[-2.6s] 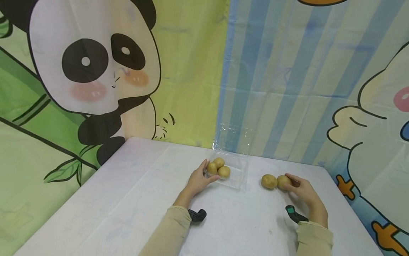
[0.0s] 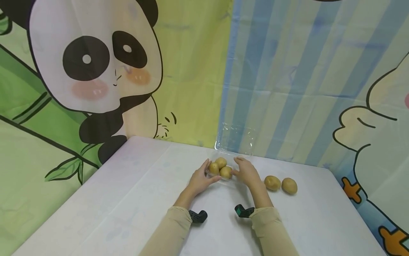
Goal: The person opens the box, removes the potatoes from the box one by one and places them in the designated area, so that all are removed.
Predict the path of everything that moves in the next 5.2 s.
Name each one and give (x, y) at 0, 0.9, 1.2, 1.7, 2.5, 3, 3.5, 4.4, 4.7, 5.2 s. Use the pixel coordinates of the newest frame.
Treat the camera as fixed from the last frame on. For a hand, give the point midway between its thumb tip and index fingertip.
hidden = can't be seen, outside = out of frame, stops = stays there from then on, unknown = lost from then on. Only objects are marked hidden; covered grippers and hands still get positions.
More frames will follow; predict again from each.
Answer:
yellow potato: (226, 173) (226, 172) (226, 172) (226, 172) (226, 171) (228, 170) (229, 170) (231, 169) (233, 168) (237, 168)
right hand: (230, 166) (224, 172) (224, 172) (223, 173) (224, 173) (224, 173) (225, 171) (227, 169) (229, 168) (234, 168)

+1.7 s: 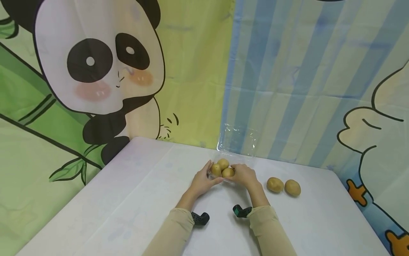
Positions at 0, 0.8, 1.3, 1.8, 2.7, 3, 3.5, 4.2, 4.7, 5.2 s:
yellow potato: (228, 174) (228, 173) (230, 172) (231, 171) (233, 170) (235, 169) (239, 169) (246, 171) (252, 172) (261, 172)
right hand: (225, 175) (226, 175) (226, 174) (228, 173) (229, 170) (231, 170) (236, 169) (243, 172) (249, 172) (258, 172)

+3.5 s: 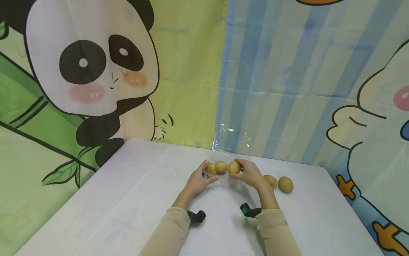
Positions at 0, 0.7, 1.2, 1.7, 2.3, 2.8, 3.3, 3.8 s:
yellow potato: (234, 168) (241, 170) (246, 170) (255, 170) (267, 170) (283, 171) (293, 174) (302, 182)
right hand: (231, 168) (238, 170) (243, 170) (252, 170) (265, 170) (281, 171) (292, 173) (301, 181)

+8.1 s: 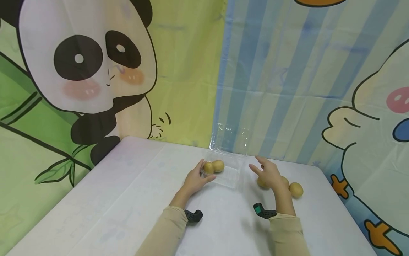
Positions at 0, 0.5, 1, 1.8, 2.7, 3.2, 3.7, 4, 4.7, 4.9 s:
right hand: (252, 161) (238, 166) (230, 166) (219, 168) (216, 167) stops

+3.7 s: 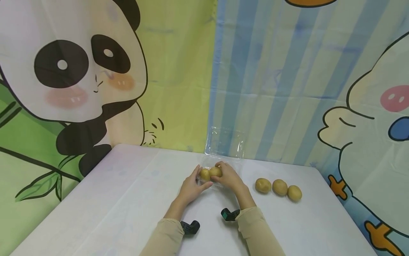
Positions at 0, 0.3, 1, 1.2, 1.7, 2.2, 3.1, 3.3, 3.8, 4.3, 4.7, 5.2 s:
yellow potato: (215, 173) (216, 173) (216, 174) (216, 174) (217, 174) (218, 177) (220, 178) (221, 178) (221, 178) (222, 178) (222, 178) (225, 176)
right hand: (212, 172) (212, 173) (210, 175) (211, 175) (212, 175) (214, 178) (217, 179) (218, 179) (218, 178) (219, 179) (219, 179) (221, 176)

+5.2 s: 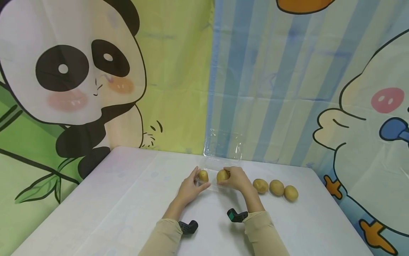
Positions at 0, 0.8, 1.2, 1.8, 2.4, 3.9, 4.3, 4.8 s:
yellow potato: (223, 176) (231, 174) (239, 173) (249, 176) (256, 183) (263, 199) stops
right hand: (219, 177) (228, 174) (237, 172) (246, 176) (252, 184) (260, 200) stops

